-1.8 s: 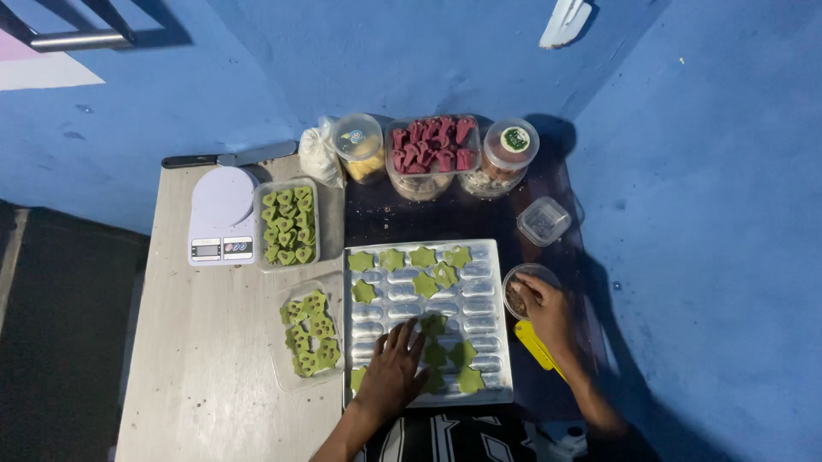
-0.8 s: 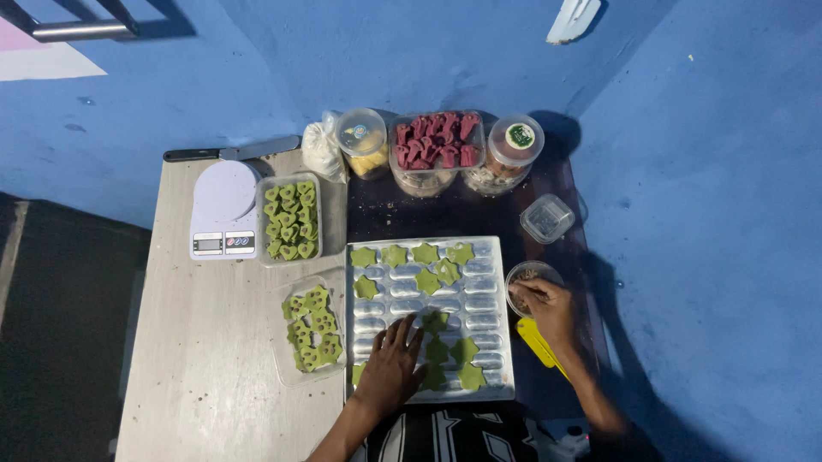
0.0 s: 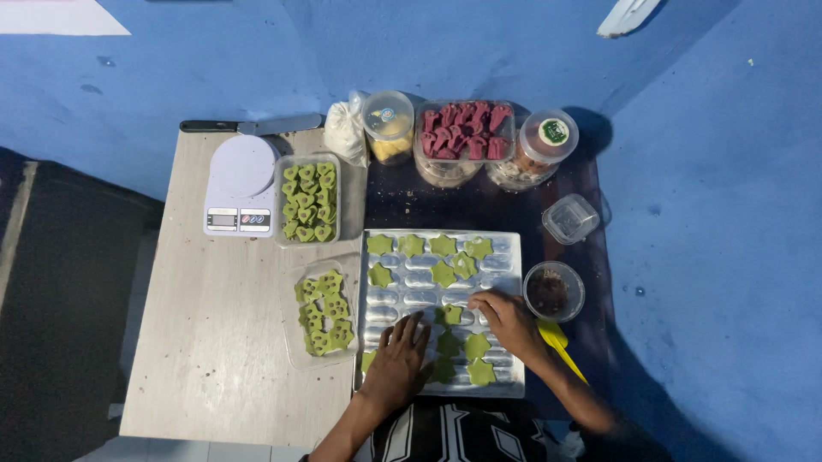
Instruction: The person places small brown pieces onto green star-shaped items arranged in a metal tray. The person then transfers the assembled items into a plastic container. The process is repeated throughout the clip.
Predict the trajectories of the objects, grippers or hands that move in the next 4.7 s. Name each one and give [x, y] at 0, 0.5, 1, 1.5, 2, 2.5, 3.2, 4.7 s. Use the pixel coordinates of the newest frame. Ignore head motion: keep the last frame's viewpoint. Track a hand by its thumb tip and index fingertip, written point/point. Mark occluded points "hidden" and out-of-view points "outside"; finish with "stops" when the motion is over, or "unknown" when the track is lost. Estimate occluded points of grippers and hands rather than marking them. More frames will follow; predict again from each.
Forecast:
small brown chocolate chip: [470, 303] [459, 315] [452, 316] hidden hidden hidden hidden hidden
right hand: [477, 303]/[472, 298] [459, 317]/[458, 307] [455, 322]/[450, 314] [451, 323]/[449, 315] [454, 322]/[452, 316] [492, 303]/[490, 295] [530, 287]/[526, 282] [530, 286]/[529, 284]

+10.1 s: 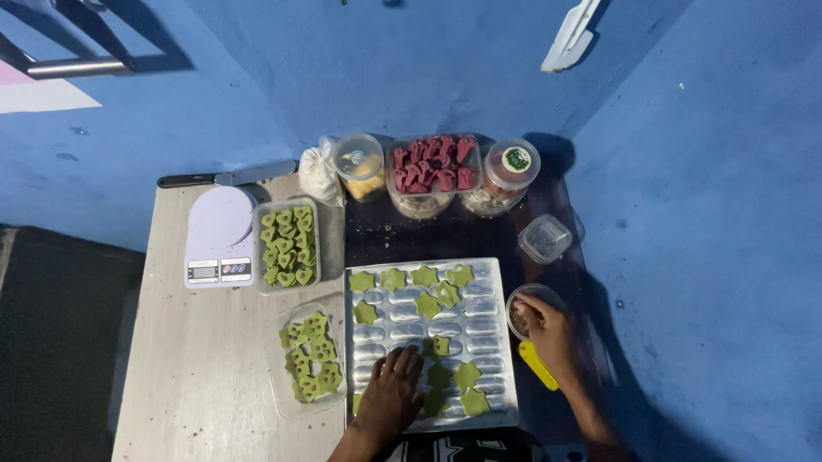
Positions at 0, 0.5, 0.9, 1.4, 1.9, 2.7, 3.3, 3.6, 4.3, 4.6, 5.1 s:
small brown chocolate chip: hidden hidden [515, 306] [501, 318] [453, 338] [441, 347] [442, 347] hidden hidden hidden hidden
right hand: [520, 307]/[517, 297] [517, 313]/[517, 305] [519, 313]/[518, 301] [505, 322]/[503, 316] [458, 342]/[454, 333] [444, 349]/[446, 344] [447, 355]/[443, 347] [446, 352]/[444, 342] [441, 364]/[442, 340] [450, 359]/[445, 338] [441, 359]/[427, 341]

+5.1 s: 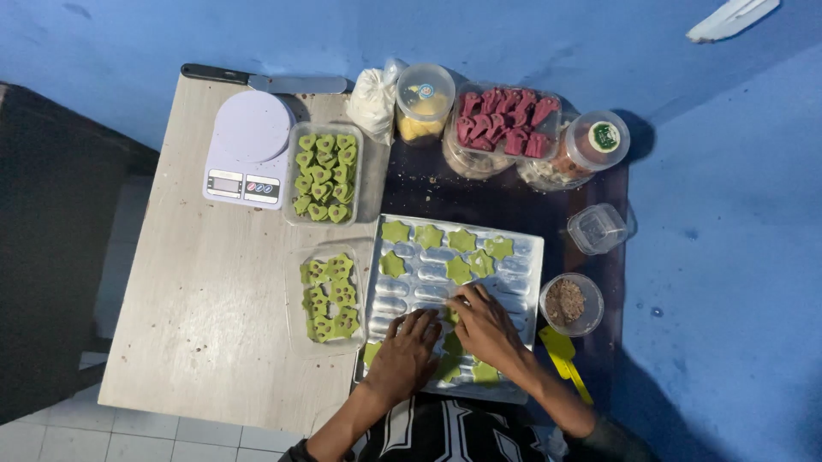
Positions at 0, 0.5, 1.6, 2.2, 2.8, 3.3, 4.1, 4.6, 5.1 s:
green star-shaped cookie: [455, 314] [455, 316] [441, 298] [346, 312] [308, 331] stops
green star-shaped cookie: [392, 264] [392, 264] [392, 264] [392, 264] [392, 264] [392, 264] [384, 263] [429, 296] [455, 309]
left hand: [436, 362]/[437, 325] [435, 362]/[436, 326] [427, 375]/[425, 331] [303, 348]/[280, 314] [292, 356]/[269, 329] [298, 354]/[274, 327] [403, 369]/[404, 335] [420, 372]/[423, 338] [433, 373]/[437, 329]
right hand: [461, 324]/[450, 302] [451, 316]/[450, 306] [444, 285]/[437, 284] [346, 299]/[342, 298] [311, 321]/[305, 320] [317, 316]/[301, 315] [396, 263]/[379, 251] [429, 289]/[431, 279] [510, 305]/[511, 286]

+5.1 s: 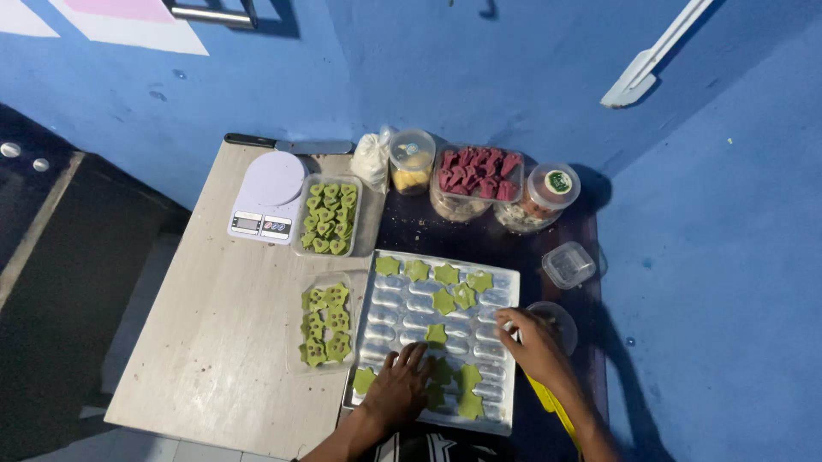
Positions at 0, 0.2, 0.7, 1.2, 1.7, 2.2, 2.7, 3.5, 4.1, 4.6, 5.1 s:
left hand: [425, 401]/[430, 359] [429, 397]/[432, 359] [434, 378]/[430, 333] [431, 384]/[437, 347] [439, 391]/[440, 346] [433, 389]/[440, 339] [419, 365]/[439, 339] [429, 398]/[439, 337] [427, 397]/[437, 341] [434, 389]/[439, 333] [429, 394]/[438, 338]
right hand: [494, 333]/[496, 316] [527, 323]/[526, 311] [520, 331]/[523, 316] [520, 330]/[523, 322] [523, 331]/[525, 327] [520, 333]/[522, 328] [523, 328]/[526, 326] [529, 325]/[530, 321] stops

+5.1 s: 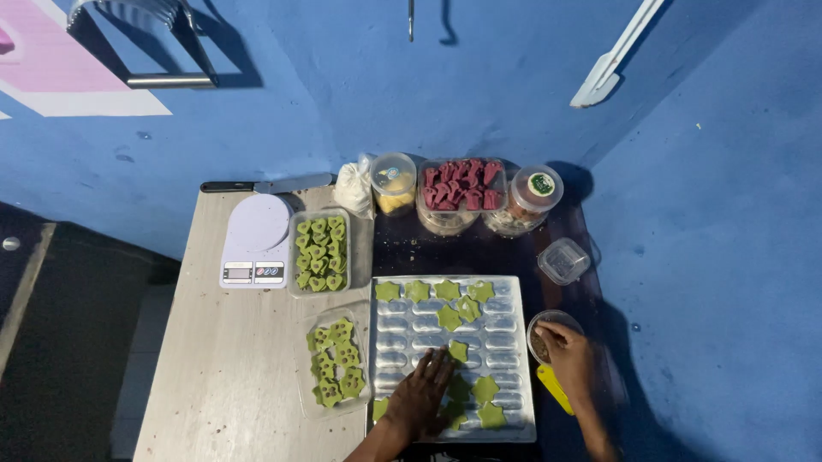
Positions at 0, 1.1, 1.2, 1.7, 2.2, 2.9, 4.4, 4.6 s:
small brown chocolate chip: [537, 327] [464, 349] [460, 349] hidden hidden hidden hidden hidden
right hand: [538, 330]/[538, 325] [468, 353]/[463, 342] [461, 353]/[458, 343] [458, 352]/[457, 345] [490, 342]/[488, 333] [530, 342]/[532, 334] [535, 347]/[534, 340] [549, 342]/[552, 333]

